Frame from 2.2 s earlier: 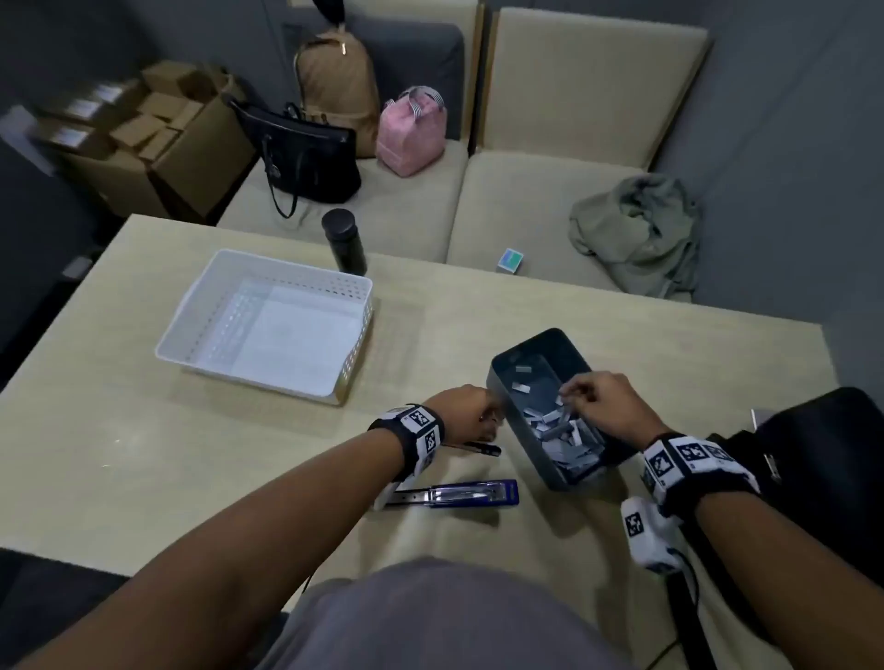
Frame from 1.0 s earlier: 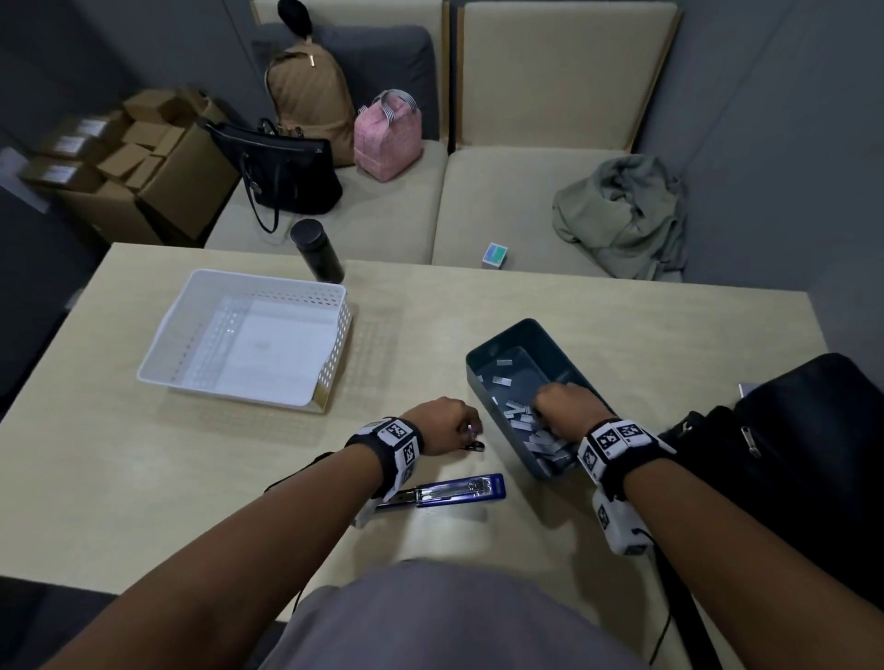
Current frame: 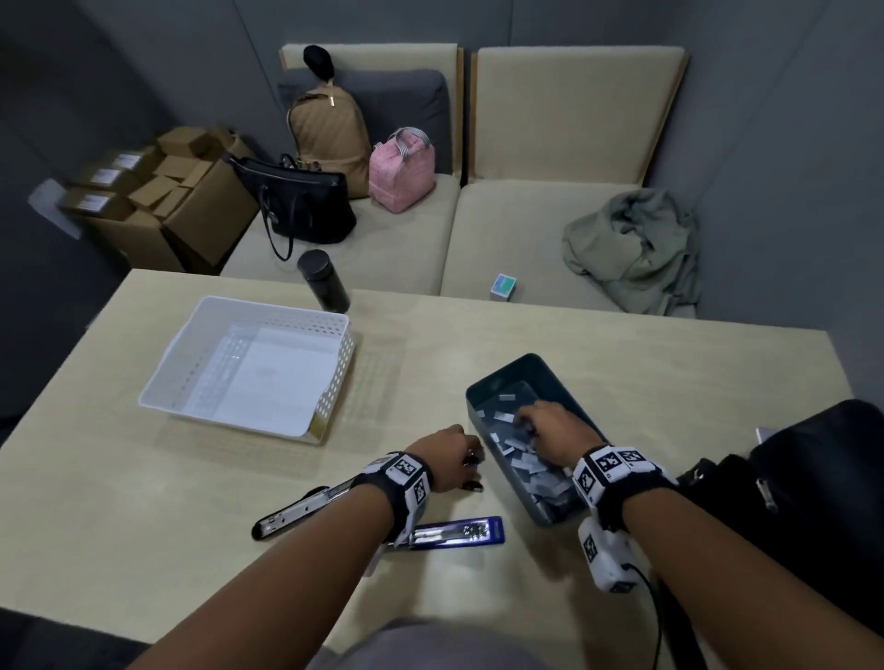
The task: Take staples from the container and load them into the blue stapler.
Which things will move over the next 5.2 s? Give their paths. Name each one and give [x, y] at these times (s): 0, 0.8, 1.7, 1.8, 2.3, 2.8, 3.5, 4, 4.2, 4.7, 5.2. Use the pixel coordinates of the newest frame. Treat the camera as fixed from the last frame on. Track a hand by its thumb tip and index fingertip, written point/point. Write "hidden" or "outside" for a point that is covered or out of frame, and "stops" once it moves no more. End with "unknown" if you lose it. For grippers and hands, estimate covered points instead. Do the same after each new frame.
blue stapler: [445, 535] [445, 535] [445, 535] [445, 535] [453, 529] [470, 528] [465, 534] [467, 534] [462, 532] [447, 532] [443, 533]
strip of staples: hidden hidden [526, 443] [514, 425] [454, 456] [478, 502] hidden hidden hidden [466, 525] hidden
left hand: [476, 469]/[476, 452] [482, 484]/[482, 462] [473, 461]/[466, 457] [461, 470]/[457, 470] [420, 539]/[424, 524] [458, 531]/[449, 526] [472, 530]/[452, 540] [469, 523]/[464, 524] [448, 531]/[469, 513] [427, 527]/[439, 519] [427, 531]/[436, 527]
right hand: [543, 433]/[519, 424] [550, 461]/[542, 450] [546, 456]/[533, 449] [540, 444]/[525, 436] [460, 454]/[452, 462] [480, 506]/[477, 504] [478, 542]/[484, 528] [483, 535]/[488, 521] [484, 531]/[477, 504] [478, 530]/[475, 515] [449, 520]/[457, 522]

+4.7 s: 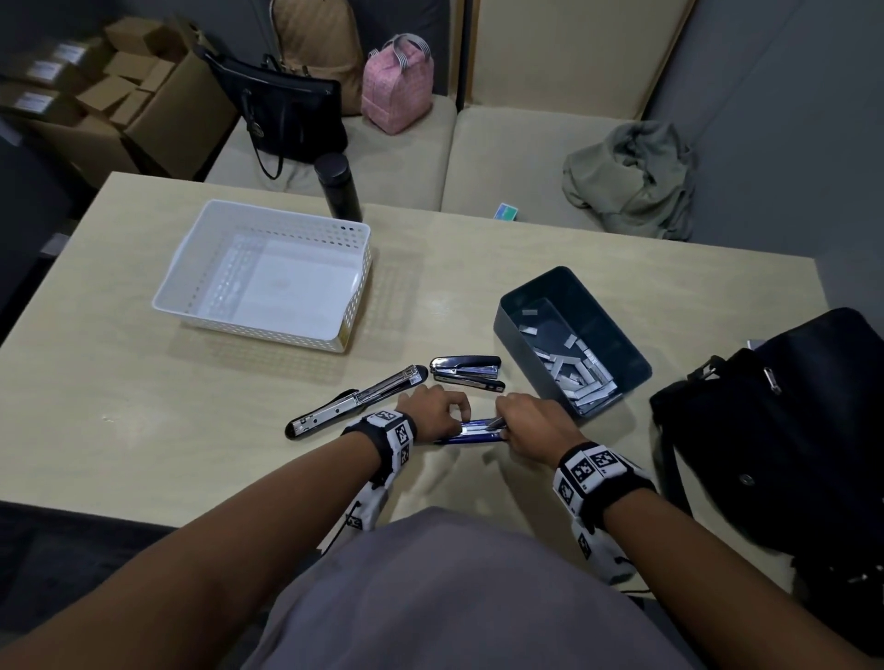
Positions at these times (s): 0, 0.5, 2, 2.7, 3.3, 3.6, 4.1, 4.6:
left hand: [455, 425]/[465, 419] [455, 430]/[465, 425] [474, 423]/[474, 386] [469, 428]/[466, 386] [469, 428]/[475, 391] [472, 428]/[476, 392] [464, 428]/[477, 394] [472, 429]/[475, 396]
right hand: [505, 426]/[501, 414] [480, 416]/[485, 419] [486, 427]/[482, 413] [480, 430]/[478, 419] [486, 430]/[483, 419] [487, 430]/[484, 420] [483, 423]/[483, 424] [484, 432]/[483, 426]

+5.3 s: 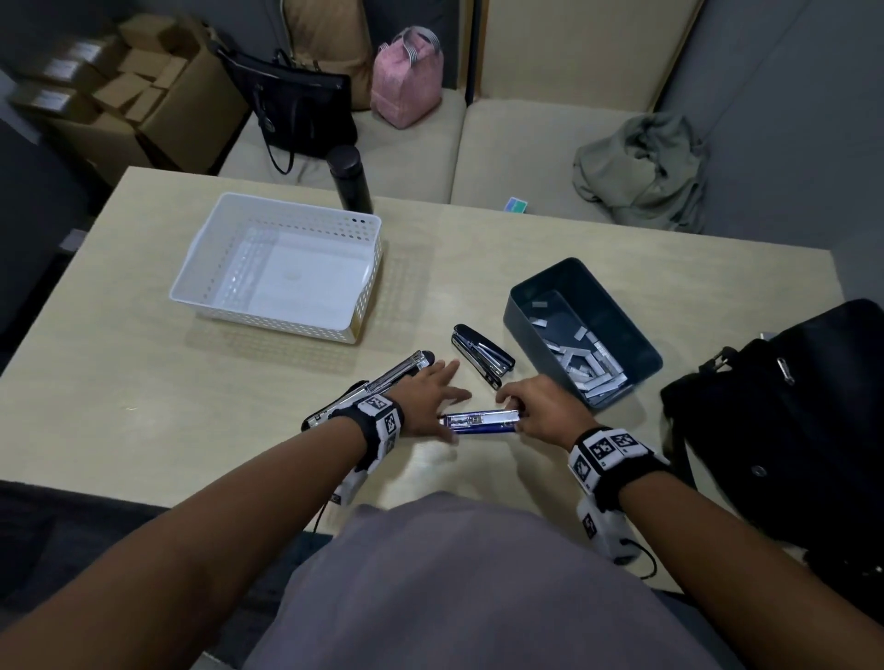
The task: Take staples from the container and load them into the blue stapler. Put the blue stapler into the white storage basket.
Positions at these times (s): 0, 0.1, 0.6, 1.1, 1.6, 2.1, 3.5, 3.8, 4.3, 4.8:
blue stapler: [470, 421] [463, 423] [463, 414] [497, 416] [490, 403] [424, 324] [350, 248] [334, 263] [351, 271] [361, 269]
left hand: [454, 440]/[467, 392] [427, 440]/[449, 398] [420, 415]/[413, 396] [490, 430]/[486, 397] [458, 404]/[471, 387] [414, 300]/[404, 287] [295, 211]/[357, 251] [323, 234]/[345, 249] [346, 253]/[344, 271] [354, 235]/[348, 240]
right hand: [521, 425]/[499, 404] [520, 422]/[499, 405] [513, 419]/[503, 409] [512, 445]/[507, 391] [474, 425]/[490, 415] [420, 309]/[420, 337] [368, 231]/[352, 218] [355, 242]/[333, 227] [419, 272]/[407, 260] [453, 303]/[448, 292]

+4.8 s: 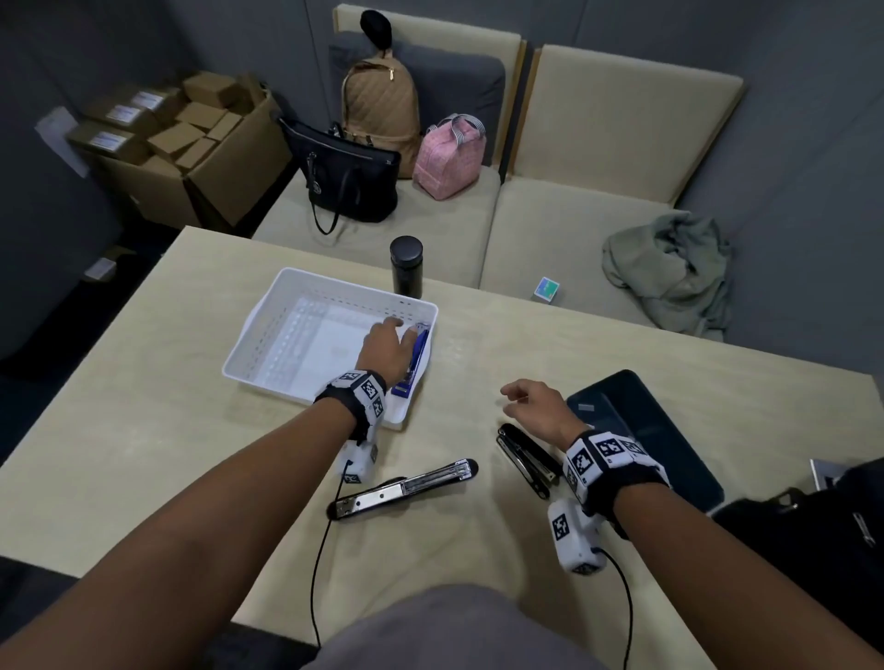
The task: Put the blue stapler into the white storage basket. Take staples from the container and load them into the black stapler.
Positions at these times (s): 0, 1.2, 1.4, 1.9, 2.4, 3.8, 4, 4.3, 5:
black stapler: [528, 459] [553, 531] [562, 535] [527, 525] [528, 536] [542, 512] [546, 510] [545, 512] [538, 534]
left hand: [412, 328]/[402, 329] [552, 552]/[549, 512] [553, 540]/[561, 525] [493, 525]/[499, 507] [503, 542]/[505, 518] [522, 510]/[533, 496] [526, 505]/[536, 494] [525, 508]/[536, 493] [516, 525]/[531, 514]
right hand: [508, 408]/[501, 393] [564, 551]/[563, 527] [570, 554]/[565, 534] [576, 554]/[575, 537] [576, 550]/[571, 542] [648, 472]/[634, 460] [644, 465]/[635, 455] [647, 455]/[646, 450] [636, 470]/[623, 449]

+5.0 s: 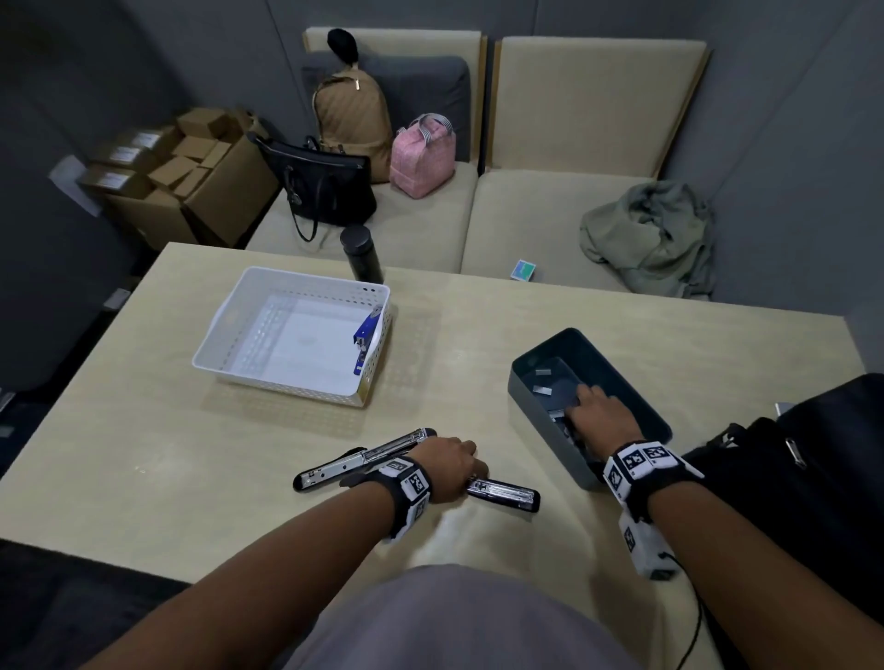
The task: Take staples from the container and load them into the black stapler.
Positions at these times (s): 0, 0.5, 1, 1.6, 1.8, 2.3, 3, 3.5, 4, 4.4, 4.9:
black stapler: [496, 493] [496, 490] [485, 487] [482, 485] [479, 485] [480, 486] [485, 486] [475, 483] [509, 487] [498, 487] [460, 508]
strip of staples: hidden [559, 361] [528, 415] [491, 480] hidden hidden hidden hidden hidden hidden hidden
left hand: [467, 482]/[485, 473] [468, 480]/[486, 469] [458, 485]/[476, 474] [458, 487]/[471, 471] [458, 488]/[472, 470] [456, 488]/[467, 475] [459, 488]/[471, 474] [429, 474]/[449, 459] [483, 485]/[495, 474] [483, 479]/[482, 457] [472, 478]/[458, 479]
right hand: [586, 424]/[576, 406] [559, 371]/[555, 356] [501, 465]/[488, 460] [492, 483]/[489, 477] [491, 486]/[491, 483] [491, 485]/[493, 485] [502, 496]/[498, 475] [509, 498]/[511, 485] [504, 519]/[504, 479] [499, 502]/[508, 497] [496, 515]/[463, 520]

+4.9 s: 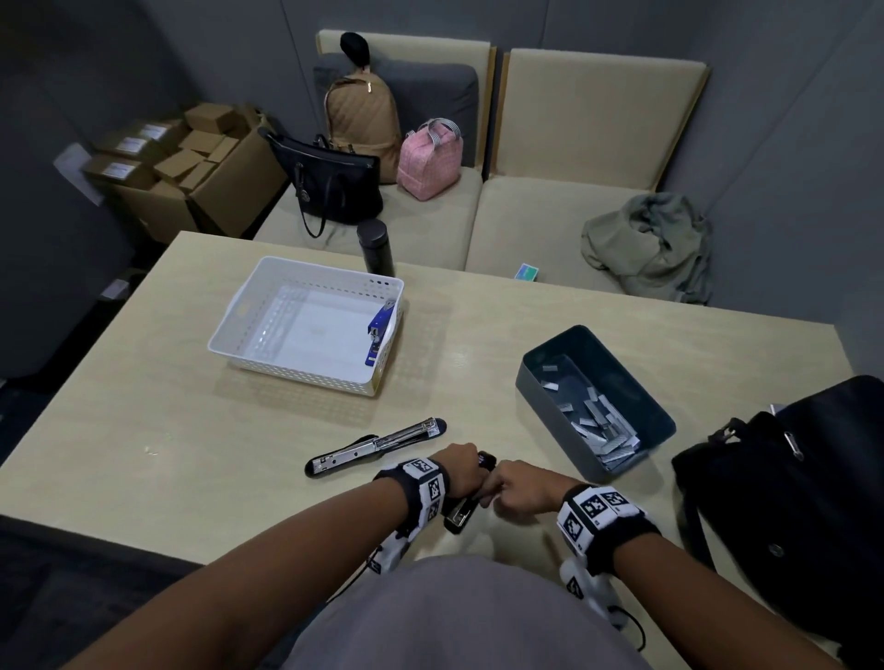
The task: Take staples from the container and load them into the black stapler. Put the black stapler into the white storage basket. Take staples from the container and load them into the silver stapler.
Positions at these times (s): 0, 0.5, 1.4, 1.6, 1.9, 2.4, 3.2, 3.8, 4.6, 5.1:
black stapler: [468, 497] [406, 343] [370, 328] stops
silver stapler: [376, 448] [376, 448] [370, 440] [369, 442] [396, 447] [484, 478] [500, 486] stops
left hand: [482, 467]/[467, 468] [411, 308]/[401, 323] [362, 306]/[361, 315] [354, 293]/[362, 286] [421, 360]/[434, 361] [470, 479]/[460, 477] [506, 487]/[487, 476] [512, 487]/[482, 478] stops
right hand: [506, 502]/[473, 506] [442, 376]/[429, 355] [430, 421]/[410, 417] [438, 440]/[407, 429] [439, 450]/[423, 449] [515, 482]/[502, 477] [518, 496]/[513, 480] [592, 402]/[583, 404] [587, 410]/[578, 409] [580, 388]/[582, 394]

